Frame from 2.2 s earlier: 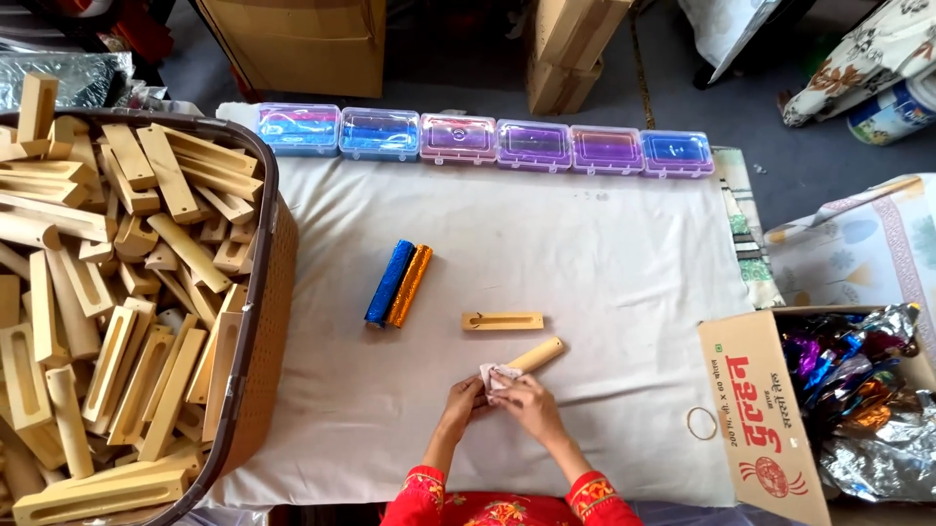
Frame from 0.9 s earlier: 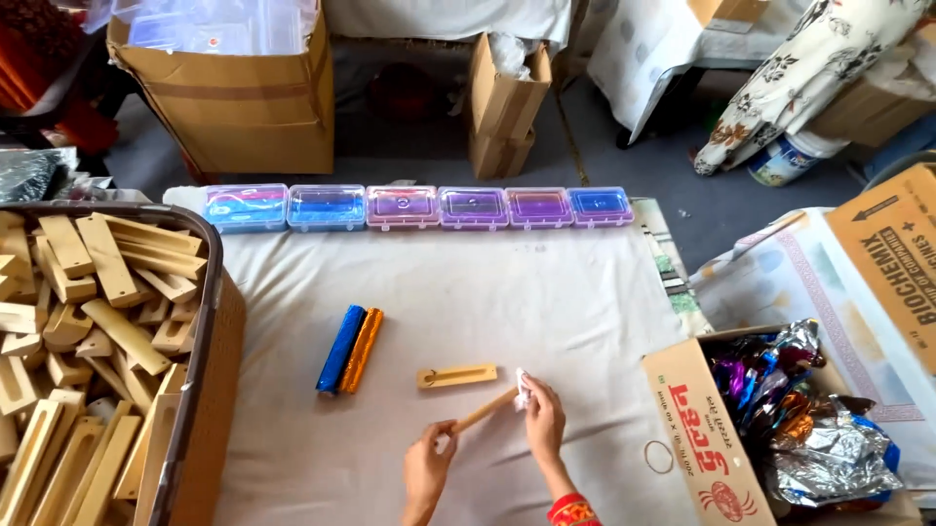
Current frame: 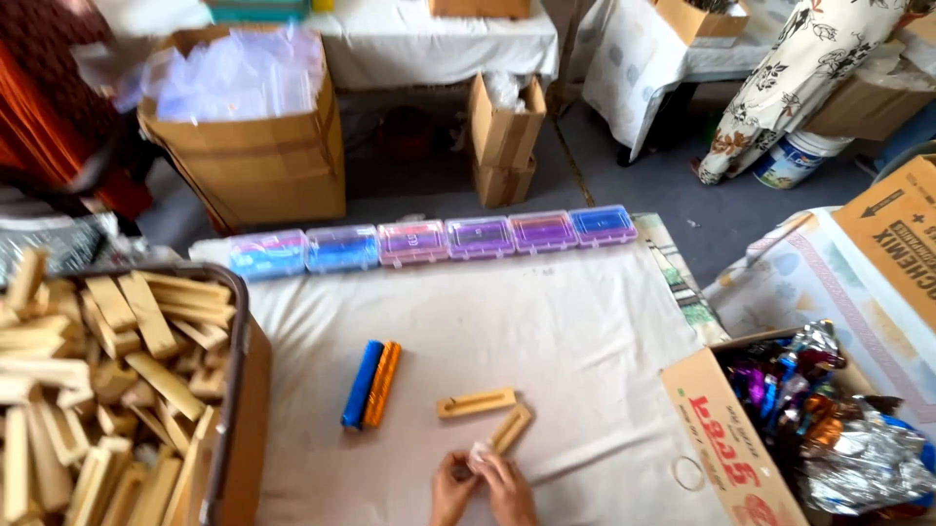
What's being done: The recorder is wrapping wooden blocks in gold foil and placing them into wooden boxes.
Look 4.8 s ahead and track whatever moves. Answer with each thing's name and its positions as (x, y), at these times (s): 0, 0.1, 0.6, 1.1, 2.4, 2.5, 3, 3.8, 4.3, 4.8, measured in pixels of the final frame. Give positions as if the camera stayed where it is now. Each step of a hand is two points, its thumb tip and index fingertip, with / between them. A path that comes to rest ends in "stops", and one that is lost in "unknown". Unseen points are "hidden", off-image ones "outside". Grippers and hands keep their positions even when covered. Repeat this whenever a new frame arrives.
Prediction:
small white cloth: (481, 453) (510, 439) (493, 449) (491, 445) (500, 436) (476, 452) (482, 446) (511, 422) (508, 436) (518, 424)
left hand: (484, 469)/(473, 454) (484, 473)/(473, 458) (473, 458)/(475, 450) (472, 458)/(475, 451) (471, 452)/(474, 448) stops
right hand: (497, 473)/(485, 460) (507, 460)/(497, 452) (505, 461)/(495, 447) (507, 461)/(485, 437) (508, 456)/(496, 432) (494, 469)/(477, 446) (501, 465)/(484, 440) (516, 445)/(499, 423) (506, 444)/(502, 436) (518, 435)/(512, 420)

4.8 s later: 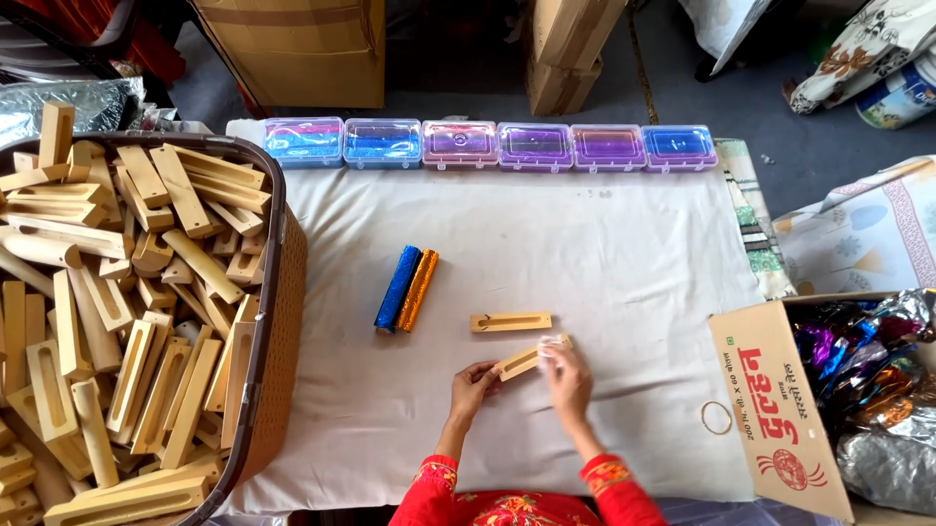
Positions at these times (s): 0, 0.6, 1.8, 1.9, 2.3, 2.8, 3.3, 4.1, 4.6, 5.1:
small white cloth: (550, 349) (512, 361) (520, 369) (551, 355) (528, 367) (604, 358) (558, 363) (525, 360) (503, 364) (515, 362)
left hand: (497, 366)/(499, 361) (494, 365)/(498, 360) (497, 370)/(500, 364) (497, 370)/(500, 364) (497, 368)/(499, 362) (501, 384)/(499, 369) (503, 380)/(491, 364) (496, 370)/(499, 368) stops
right hand: (548, 360)/(544, 346) (528, 380)/(512, 353) (527, 380)/(520, 366) (548, 368)/(542, 357) (535, 376)/(526, 363) (592, 374)/(594, 357) (561, 374)/(561, 355) (536, 373)/(524, 352) (512, 383)/(499, 359) (529, 378)/(515, 353)

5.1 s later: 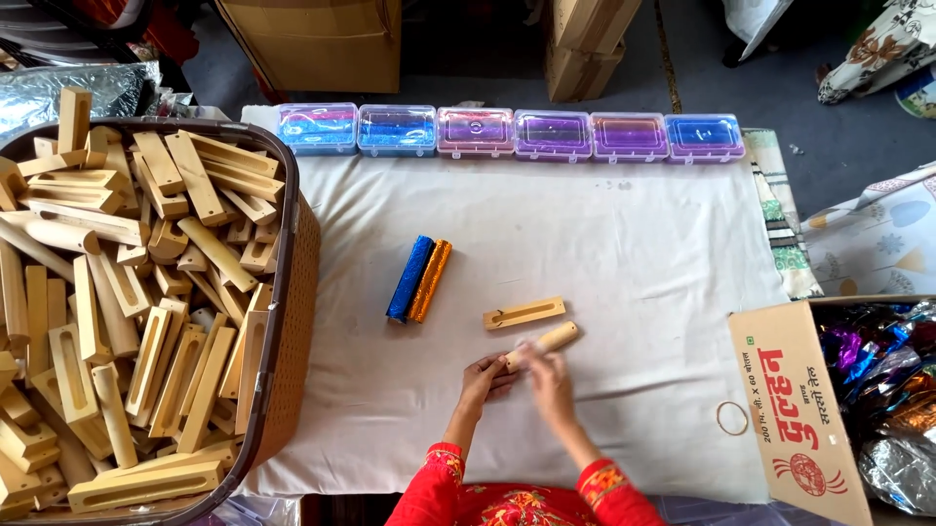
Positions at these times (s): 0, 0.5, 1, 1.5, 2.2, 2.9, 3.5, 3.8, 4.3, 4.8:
small white cloth: (525, 354) (574, 325) (571, 329) (588, 334) (559, 346) (562, 354) (572, 330) (539, 367) (531, 369) (583, 353)
left hand: (503, 357)/(507, 355) (505, 357)/(509, 354) (506, 359)/(509, 356) (513, 377)/(510, 360) (511, 365)/(514, 358) (513, 364)/(517, 359) (510, 361)/(516, 355) (510, 363)/(516, 357) (511, 365)/(517, 359) (516, 378)/(516, 359)
right hand: (539, 369)/(525, 344) (571, 344)/(561, 321) (571, 344)/(565, 322) (596, 340)/(591, 316) (560, 367)/(543, 350) (562, 360)/(554, 349) (570, 354)/(563, 329) (544, 377)/(538, 359) (541, 377)/(536, 361) (597, 349)/(590, 341)

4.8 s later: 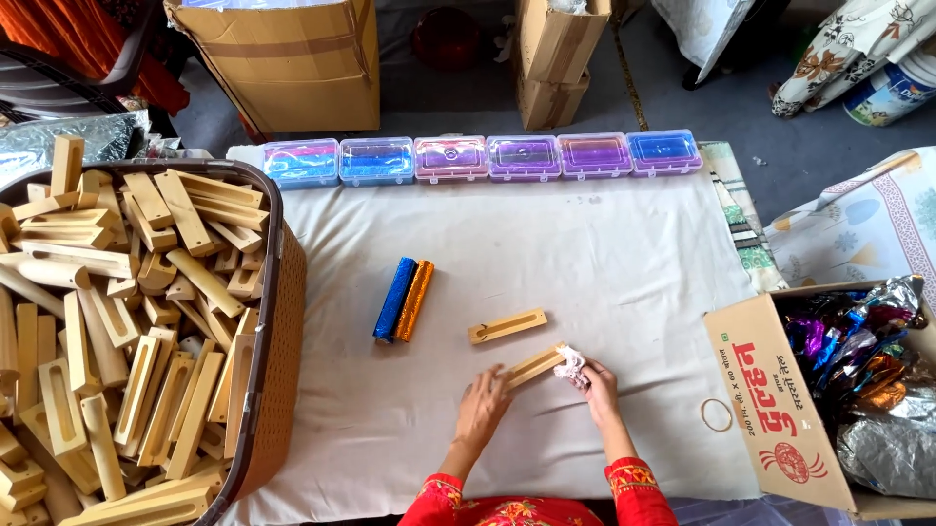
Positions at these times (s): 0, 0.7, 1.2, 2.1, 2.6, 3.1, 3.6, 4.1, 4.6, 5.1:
slotted wooden block: (535, 367) (524, 362) (526, 360) (519, 362) (522, 372) (576, 367) (653, 345) (636, 341) stops
slotted wooden block: (507, 326) (507, 326) (507, 326) (507, 326) (507, 326) (507, 326) (507, 326) (503, 318) (515, 355) (517, 360)
small white cloth: (570, 367) (535, 349) (528, 356) (541, 343) (542, 368) (561, 365) (626, 342) (581, 384) (504, 367) (491, 369)
left hand: (505, 394)/(504, 375) (498, 382)/(502, 379) (499, 382)/(504, 379) (497, 384)/(497, 372) (493, 394)/(492, 374) (475, 408)/(476, 383) (450, 419)/(452, 405) (471, 338)/(478, 324) (485, 373)/(489, 372) (484, 382)/(490, 375)
right hand: (583, 362)/(576, 355) (549, 368)/(532, 340) (543, 371)/(524, 350) (548, 361)/(539, 338) (542, 378)/(536, 361) (562, 370)/(561, 354) (624, 358)/(624, 337) (572, 400)/(573, 386) (526, 378)/(518, 361) (498, 386)/(488, 362)

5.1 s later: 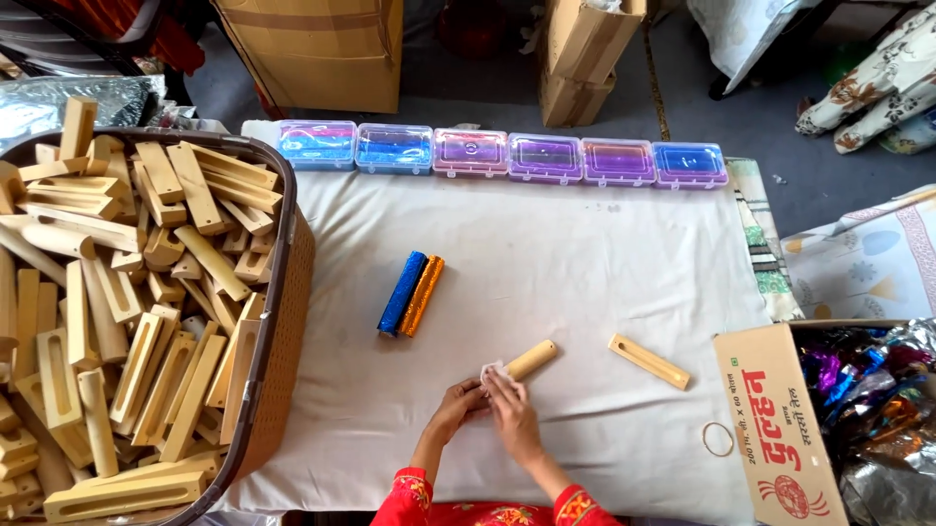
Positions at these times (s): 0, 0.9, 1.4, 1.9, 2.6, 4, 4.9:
small white cloth: (494, 376) (549, 351) (548, 350) (525, 361) (548, 353) (493, 380) (564, 386)
right hand: (500, 393)/(492, 369) (550, 366)/(541, 341) (551, 367)/(542, 340) (526, 375)/(520, 355) (548, 368)/(539, 343) (508, 396)/(494, 377) (560, 403)/(563, 383)

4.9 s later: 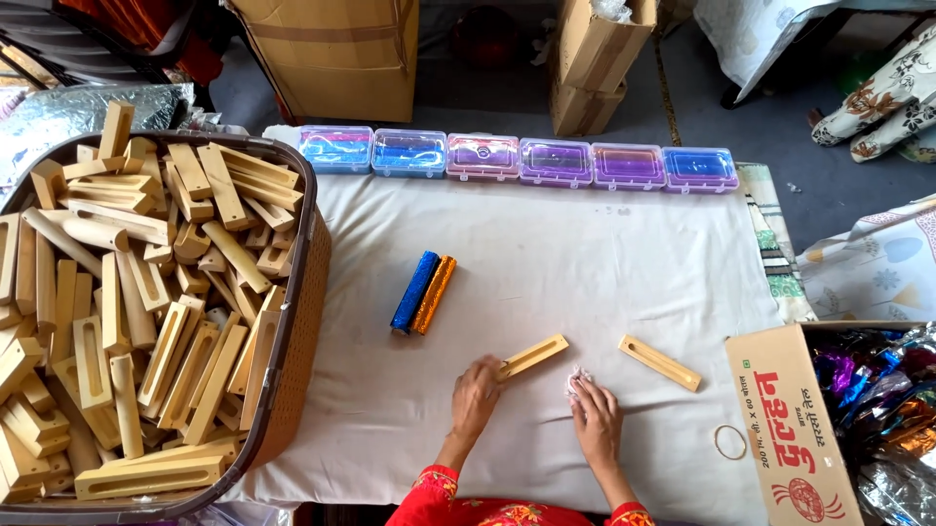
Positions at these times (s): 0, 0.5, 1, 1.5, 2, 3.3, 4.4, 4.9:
slotted wooden block: (531, 357) (545, 359) (549, 363) stops
small white cloth: (578, 384) (527, 365) (544, 362) (559, 353) (573, 360) (523, 379) (536, 370) (529, 377)
right hand: (573, 401)/(576, 381) (537, 379)/(533, 364) (546, 375)/(542, 364) (556, 364)/(554, 352) (569, 366)/(567, 352) (525, 385)/(524, 377) (540, 388)/(533, 375) (534, 391)/(528, 376)

